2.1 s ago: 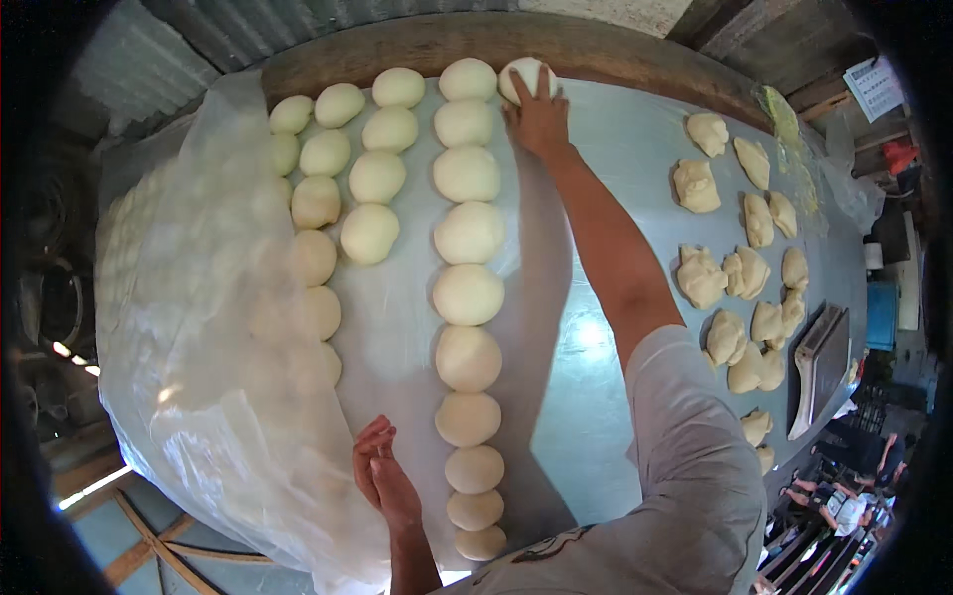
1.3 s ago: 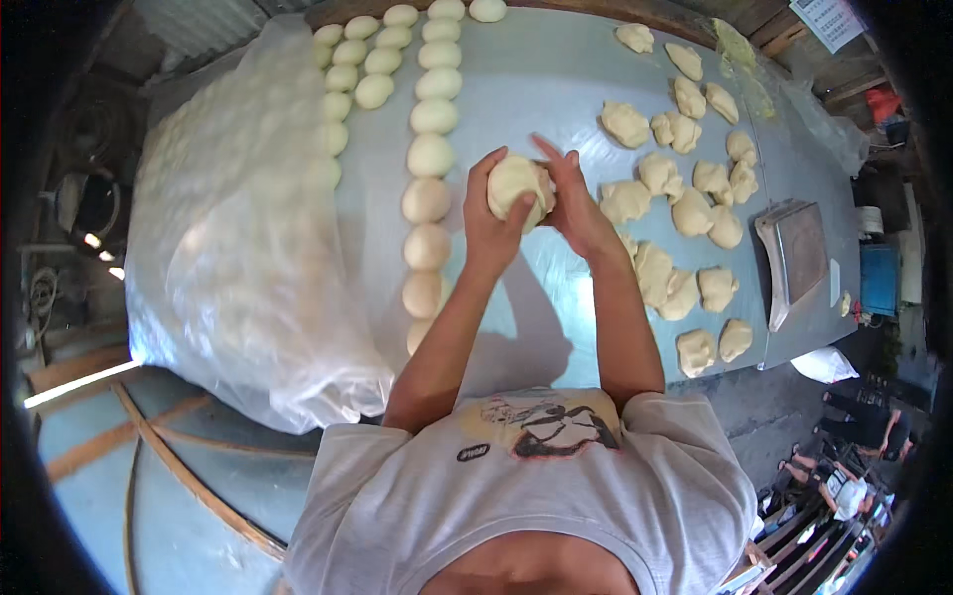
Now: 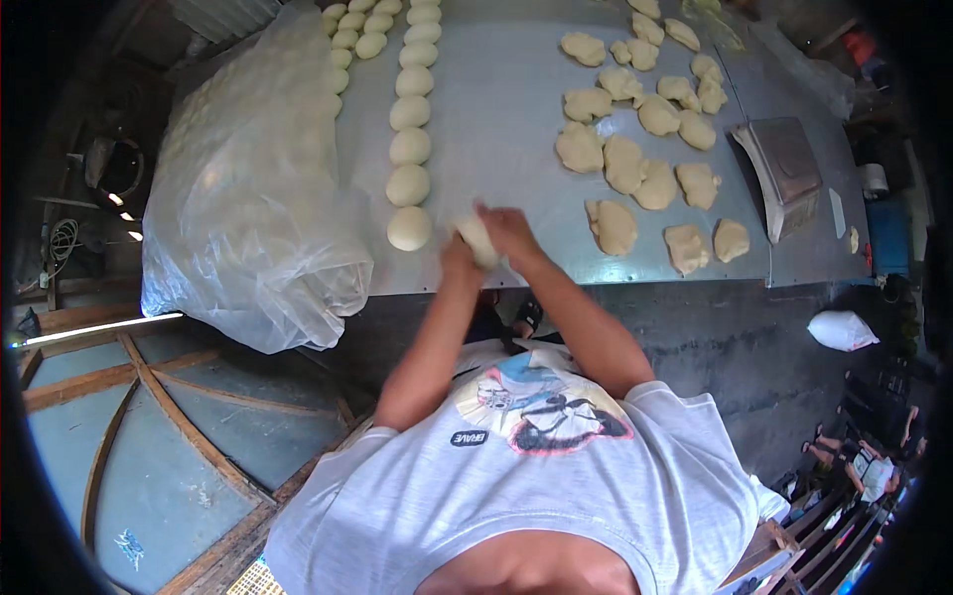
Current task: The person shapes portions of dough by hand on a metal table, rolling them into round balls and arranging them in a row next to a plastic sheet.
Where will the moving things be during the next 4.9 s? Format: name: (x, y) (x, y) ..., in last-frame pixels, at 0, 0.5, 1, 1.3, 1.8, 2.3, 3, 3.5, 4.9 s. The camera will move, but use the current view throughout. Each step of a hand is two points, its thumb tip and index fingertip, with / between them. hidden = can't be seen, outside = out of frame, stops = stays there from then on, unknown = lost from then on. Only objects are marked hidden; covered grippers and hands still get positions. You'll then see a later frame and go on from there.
dough portion: (475, 241) (507, 247) (540, 227) (490, 197) (480, 190) outside outside stops
dough portion: (582, 49) (582, 49) (582, 49) (582, 49) (582, 49) (582, 49) (579, 44) (466, 87) (514, 127)
left hand: (447, 197)/(455, 192) (456, 218)/(467, 218) (455, 202)/(460, 188) (469, 173)/(475, 150) (463, 147)/(491, 144) (366, 38)/(386, 36) (378, 101)/(388, 102) (471, 95)/(468, 89) (465, 129)/(481, 119)
right hand: (479, 193)/(480, 216) (500, 201)/(514, 217) (520, 195)/(538, 194) (518, 129)/(484, 129) (431, 131)/(419, 118) outside (564, 45)/(584, 39) (469, 73)/(477, 70) (505, 120)/(529, 112)

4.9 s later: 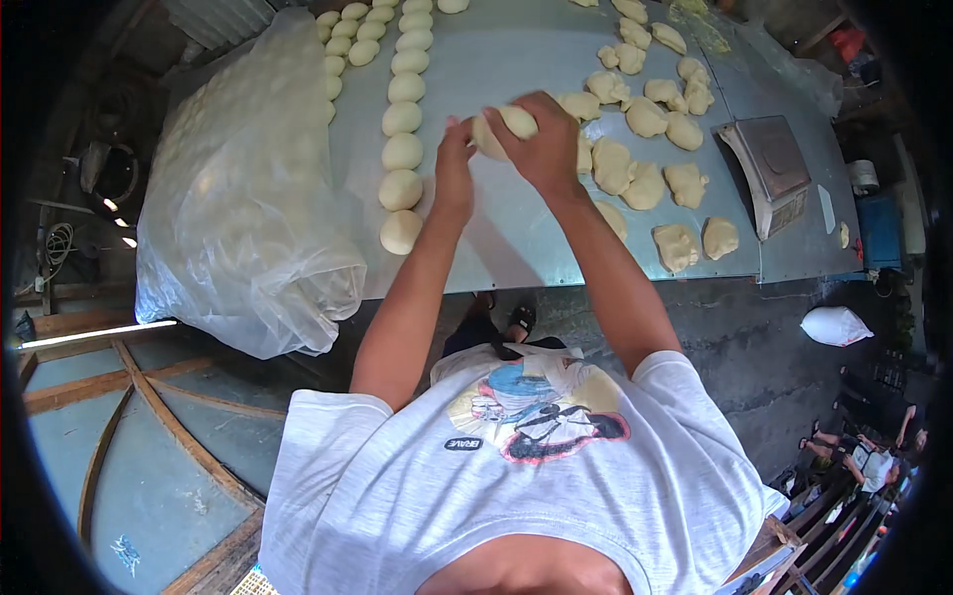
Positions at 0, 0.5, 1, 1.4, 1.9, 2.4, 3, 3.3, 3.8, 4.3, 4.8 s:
dough portion: (503, 129) (485, 164) (456, 176) outside (454, 18) stops
dough portion: outside outside outside outside outside (577, 3) (471, 100) (478, 243) (539, 221) (533, 164) (499, 157)
left hand: (456, 132)/(471, 123) (461, 143)/(466, 117) (451, 132)/(487, 134) (335, 52)/(355, 40) (337, 112)/(346, 114) (382, 94)/(386, 100) (412, 109)/(441, 108) (446, 221)/(458, 219) (445, 225)/(452, 221) (421, 180)/(428, 166) (465, 116)/(462, 97)
right hand: (495, 123)/(518, 115) (496, 113)/(468, 113) (409, 119)/(399, 118) outside (479, 5)/outside (575, 4)/outside (471, 80)/(488, 84) (474, 200)/(483, 212) (492, 211)/(510, 209) (511, 169)/(530, 170) (524, 103)/(502, 105)

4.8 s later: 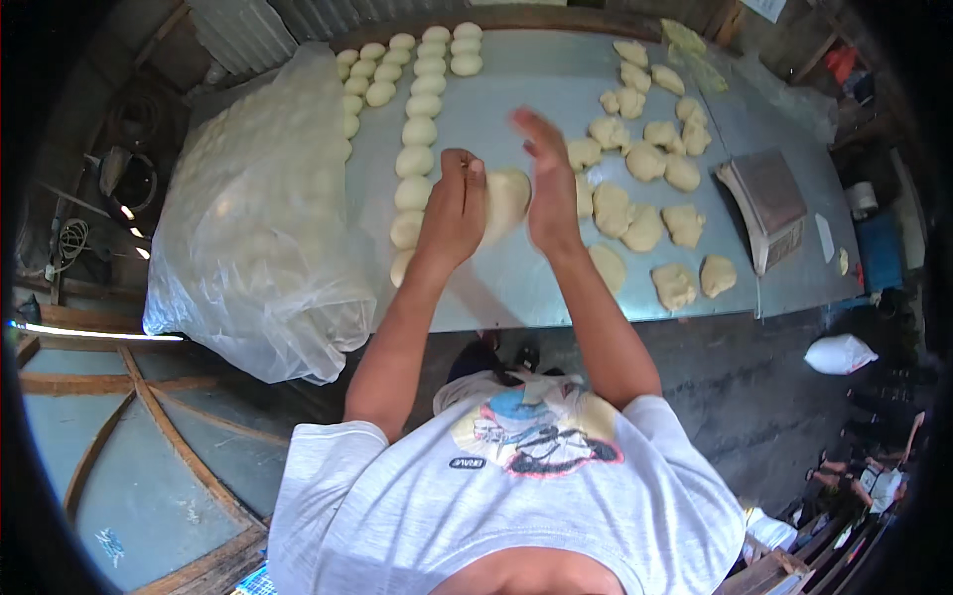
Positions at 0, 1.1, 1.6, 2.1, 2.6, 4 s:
dough portion: (502, 202) (461, 26) (458, 81) stops
dough portion: (582, 153) (582, 153) (582, 153) (582, 153) (531, 146) (464, 252)
left hand: (472, 164)/(470, 146) (357, 142)/(370, 143) (387, 125)/(397, 127) (401, 140)/(408, 144) (473, 155)/(475, 154) (444, 236)/(453, 234)
right hand: (524, 153)/(506, 154) (452, 45)/(467, 17) (454, 100)/(452, 79) (485, 108)/(482, 87) (521, 147)/(534, 132) (477, 220)/(476, 242)

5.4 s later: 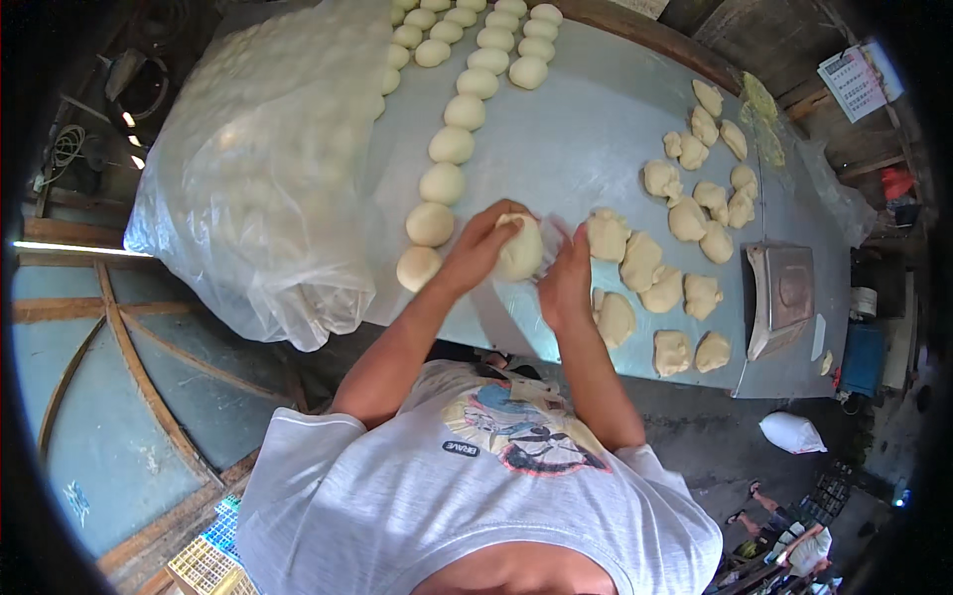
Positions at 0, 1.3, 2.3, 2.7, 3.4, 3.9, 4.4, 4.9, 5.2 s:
dough portion: (517, 247) (609, 248) (556, 255) (549, 309) (475, 307) (536, 282) (545, 260) (513, 269) (567, 76)
left hand: (522, 217)/(537, 214) (602, 265)/(633, 228) (567, 262)/(564, 243) (488, 285)/(510, 296) (461, 264)/(482, 262) (464, 266)/(469, 247) (542, 225)/(528, 180) (521, 243)/(540, 244) (378, 93)/(421, 77)
right hand: (559, 212)/(524, 202) (620, 295)/(629, 287) (588, 281)/(589, 276) (524, 301)/(538, 297) (502, 284)/(508, 286) (537, 279)/(543, 286) (571, 266)/(551, 255) (574, 232)/(549, 198) (555, 88)/(584, 57)

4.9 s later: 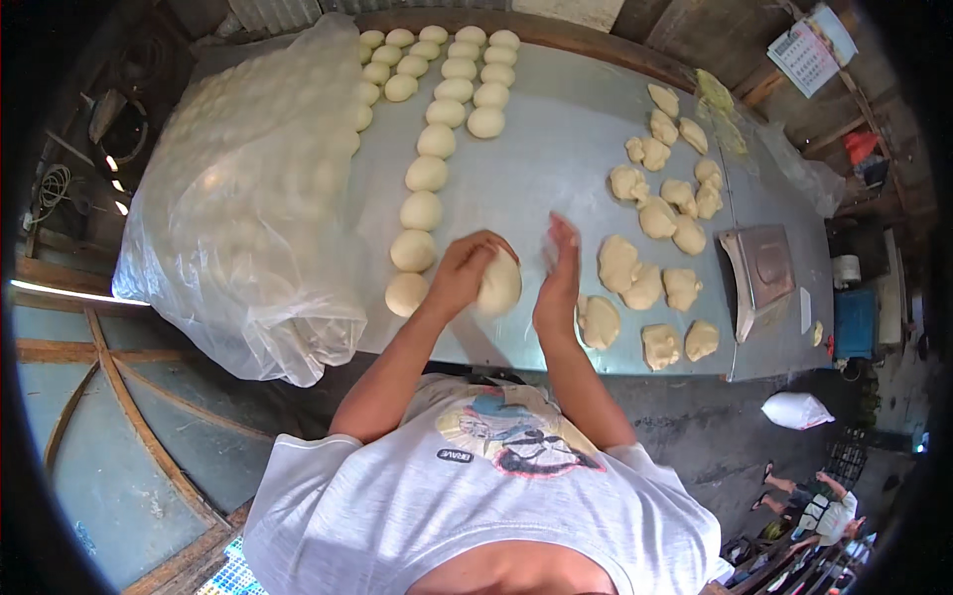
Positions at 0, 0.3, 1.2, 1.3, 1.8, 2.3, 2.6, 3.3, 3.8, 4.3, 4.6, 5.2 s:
dough portion: (496, 281) (528, 96) (478, 148) stops
dough portion: (628, 183) (628, 183) (600, 181) (571, 185) (552, 206) (515, 230) (496, 333) (475, 303) (505, 337) (540, 330) (518, 367) (469, 166)
left hand: (501, 253)/(518, 252) (362, 123)/(398, 108) (506, 174)/(497, 155) (514, 179)/(505, 167) (483, 202)/(490, 208) (499, 237)/(509, 232) (447, 288)/(463, 280) (457, 284)/(464, 275) (471, 333)/(471, 307) (504, 271)/(495, 226) (524, 308)/(542, 310) (414, 164)/(421, 156)
right hand: (547, 232)/(521, 206) (516, 106)/(540, 76) (593, 190)/(608, 176) (573, 196)/(585, 178) (560, 192)/(565, 205) (515, 227)/(526, 211) (498, 304)/(507, 312) (496, 278)/(494, 285) (507, 306)/(504, 301) (585, 280)/(546, 291) (526, 334)/(499, 287) (471, 191)/(474, 159)

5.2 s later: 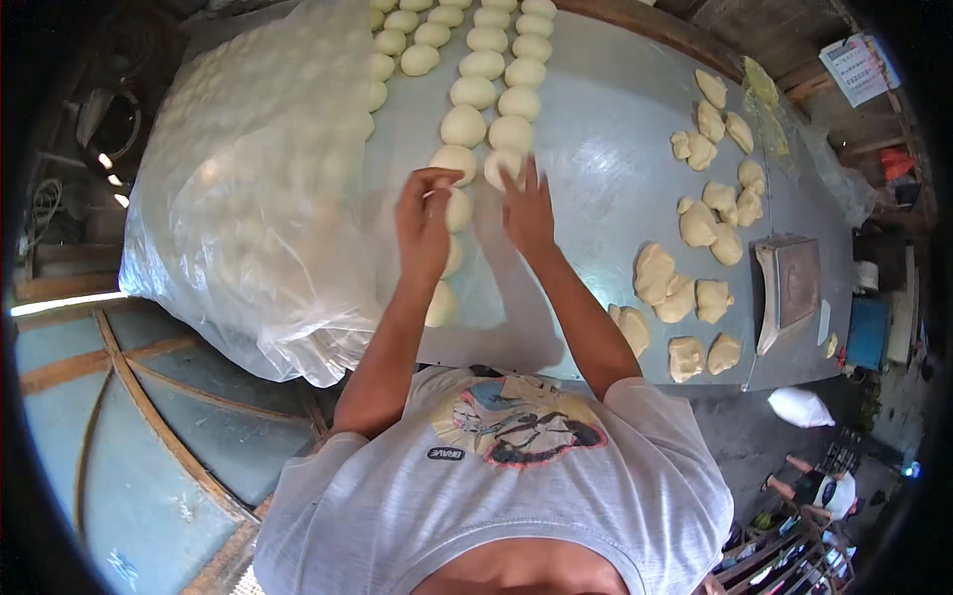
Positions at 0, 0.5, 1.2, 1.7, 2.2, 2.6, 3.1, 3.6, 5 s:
dough portion: (505, 168) (515, 169) (525, 206) stops
dough portion: (654, 272) (652, 268) (574, 291) (495, 308) (502, 338) (579, 318) (595, 270) (560, 329) hidden
left hand: (444, 181)/(451, 168) (536, 212)/(532, 178) (561, 273)/(558, 256) (479, 287)/(486, 276) (481, 300)/(498, 289) (498, 291)/(511, 275) (523, 268)/(533, 250) (557, 304)/(551, 258) (516, 265)/(516, 238)
right hand: (507, 197)/(511, 161) (643, 283)/(665, 259) (579, 291)/(603, 270) (514, 305)/(515, 296) (522, 306)/(519, 313) (565, 290)/(576, 296) (574, 282)/(588, 270) (620, 292)/(595, 261) (575, 323)/(588, 305)

